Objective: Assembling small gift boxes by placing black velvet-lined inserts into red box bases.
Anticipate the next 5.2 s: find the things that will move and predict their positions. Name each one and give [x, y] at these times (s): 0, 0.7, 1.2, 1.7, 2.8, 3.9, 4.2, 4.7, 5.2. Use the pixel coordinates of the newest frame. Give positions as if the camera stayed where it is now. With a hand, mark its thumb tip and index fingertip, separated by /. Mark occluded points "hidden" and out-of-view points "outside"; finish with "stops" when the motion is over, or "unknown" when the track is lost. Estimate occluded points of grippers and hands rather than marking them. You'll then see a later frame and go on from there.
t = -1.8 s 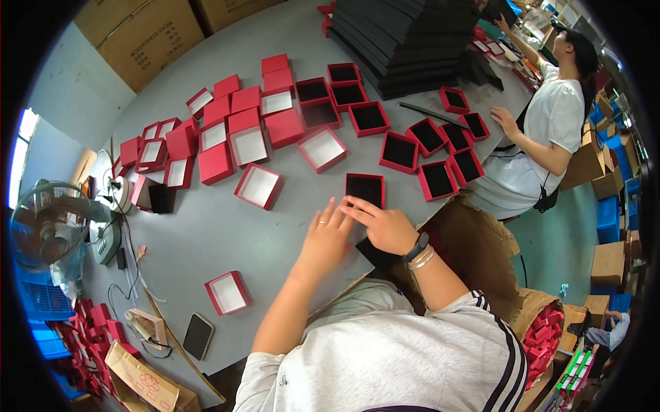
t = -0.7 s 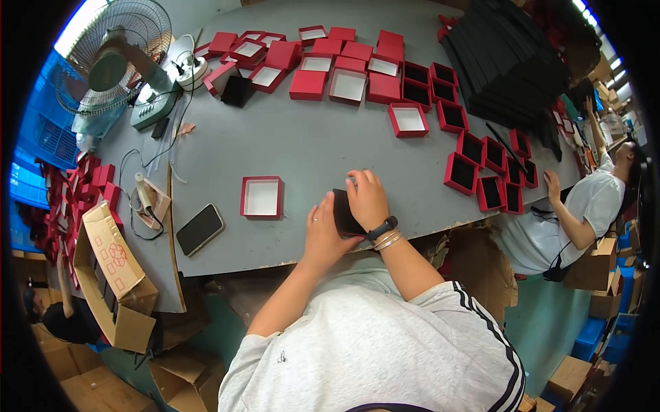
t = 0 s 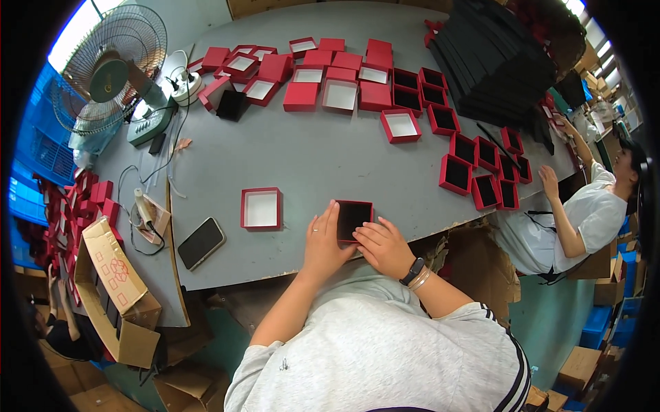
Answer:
red box base: [354, 220] [354, 217] [435, 174] stops
black square insert: [354, 219] [358, 214] [437, 173] stops
large black foam sheet: hidden hidden hidden hidden [496, 24] [496, 24] [485, 19] outside [340, 124]
left hand: [354, 244]/[335, 204] [349, 240]/[331, 204] [345, 238]/[337, 216] [355, 236]/[349, 219] [352, 221]/[348, 195] [346, 201]/[343, 179] [347, 199]/[345, 177] [350, 199]/[347, 179] [287, 145]/[291, 147]
right hand: [362, 247]/[356, 235] [362, 241]/[351, 232] [441, 198]/[438, 187] [456, 196]/[460, 178] [488, 104]/[513, 92] [468, 23]/[466, 0] [484, 13]/outside outside [360, 181]/[333, 175]

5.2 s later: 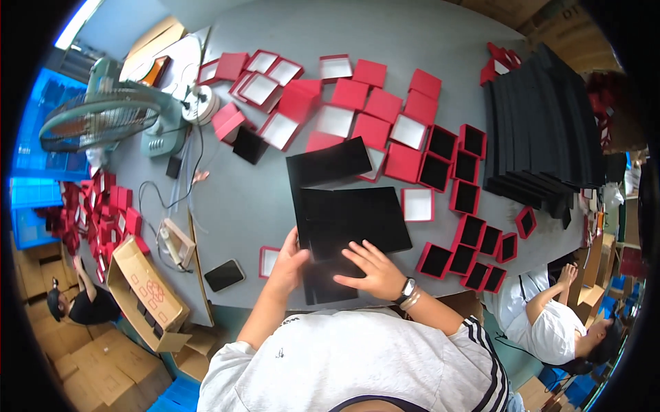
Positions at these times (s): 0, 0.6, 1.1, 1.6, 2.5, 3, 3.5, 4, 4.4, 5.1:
red box base: [418, 204] [418, 204] [418, 204] [418, 204] [418, 204] [418, 204] [418, 204] [407, 192] [416, 223] [381, 291]
large black foam sheet: [353, 221] [335, 237] [338, 230] [334, 219] stops
thin black foam strip: [300, 221] [282, 283] [266, 307] [283, 341] [410, 291] [506, 300] [506, 300] hidden hidden hidden
black square insert: hidden hidden hidden [311, 304] [311, 304] [311, 304] [318, 295] [306, 296] [300, 300] [370, 311]
left hand: [299, 245]/[305, 222] [292, 272]/[282, 262] [266, 285]/[266, 278] [282, 333]/[285, 326] [321, 350]/[317, 336] [314, 329]/[312, 320] [320, 295]/[308, 283] [298, 297]/[300, 286] [298, 300]/[295, 289] [370, 306]/[357, 290]
right hand: [357, 280]/[335, 278] [343, 285]/[323, 286] [341, 279]/[320, 279] [300, 308]/[294, 295] [429, 288]/[421, 286] [520, 251]/[501, 233] [358, 301]/[354, 294] [400, 196]/[411, 174] [406, 243]/[410, 235] [372, 315]/[369, 308]

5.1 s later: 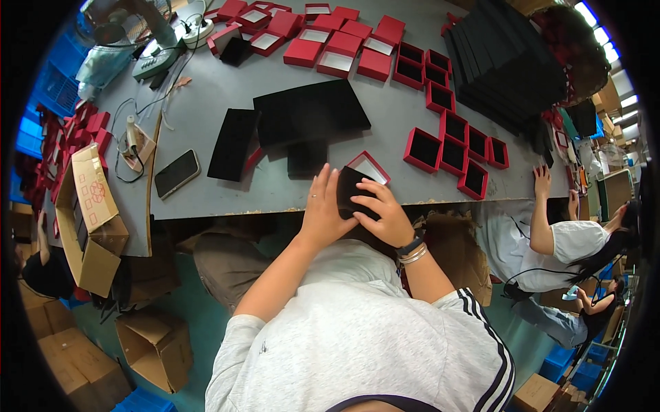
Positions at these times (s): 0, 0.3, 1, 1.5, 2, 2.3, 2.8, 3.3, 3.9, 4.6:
red box base: [367, 170] [362, 177] [355, 188] [353, 189] [354, 186] [360, 181] [398, 152] stops
black square insert: [356, 193] [377, 168] [356, 185] [352, 188] [353, 186] [359, 179] [398, 150] stops
black square insert: [306, 159] [306, 159] [306, 159] [306, 159] [306, 159] [306, 159] [295, 136] [295, 125] stops
left hand: [354, 213]/[336, 169] [375, 201]/[349, 155] [351, 215]/[343, 163] [350, 217]/[346, 165] [351, 217]/[349, 166] [325, 203]/[308, 153] [214, 156]/[190, 141] [229, 150]/[204, 139] [302, 268]/[296, 263] [292, 226]/[292, 229]
right hand: [358, 215]/[354, 200] [379, 194]/[376, 180] [360, 213]/[359, 197] [358, 208]/[358, 187] [349, 208]/[344, 185] [359, 202]/[354, 181] [308, 148]/[314, 124] [330, 172]/[333, 152] [326, 222]/[335, 191] [331, 222]/[335, 192]

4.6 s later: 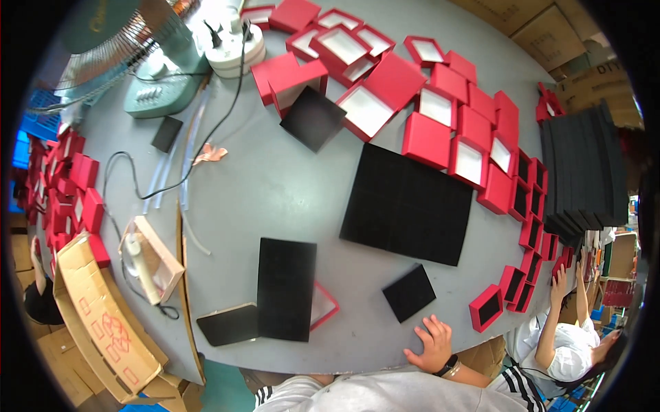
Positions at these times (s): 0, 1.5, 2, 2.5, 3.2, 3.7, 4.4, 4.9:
red box base: [321, 305] [321, 305] [321, 305] [321, 305] [350, 334] [346, 326] [345, 325] [342, 321]
black square insert: [285, 315] [285, 315] [333, 309] [332, 380] [361, 355] [353, 340] stops
black square insert: [287, 264] [287, 264] [365, 280] [435, 353] [403, 375] [389, 378] [371, 389] hidden
left hand: [339, 311]/[336, 307] [300, 348]/[264, 340] [333, 321]/[301, 281] [338, 372]/[317, 361] [360, 360]/[348, 331] [349, 354]/[351, 340] [344, 357]/[344, 353] [338, 346]/[348, 332]
right hand: [404, 351]/[416, 330] [415, 332]/[420, 320] unknown

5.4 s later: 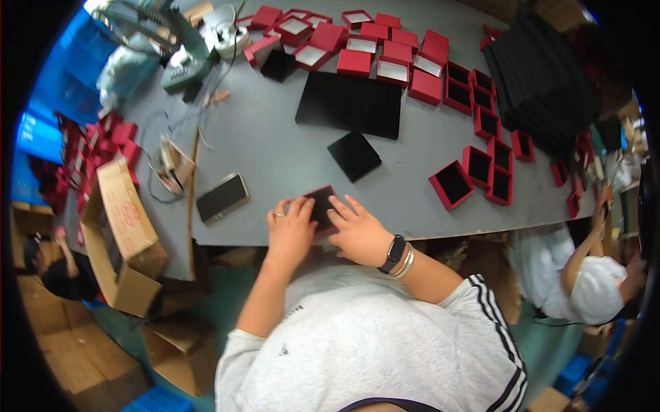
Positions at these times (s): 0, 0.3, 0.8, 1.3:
red box base: [321, 210] [324, 211] [322, 217] [418, 194]
black square insert: [321, 209] [323, 211] [323, 214] [419, 193]
left hand: [312, 225]/[310, 201] [322, 225]/[311, 207] [312, 223]/[297, 194] [316, 120]/[312, 97]
right hand: [342, 256]/[339, 243] [346, 260]/[341, 247] [344, 256]/[348, 243] [415, 229]/[424, 223]

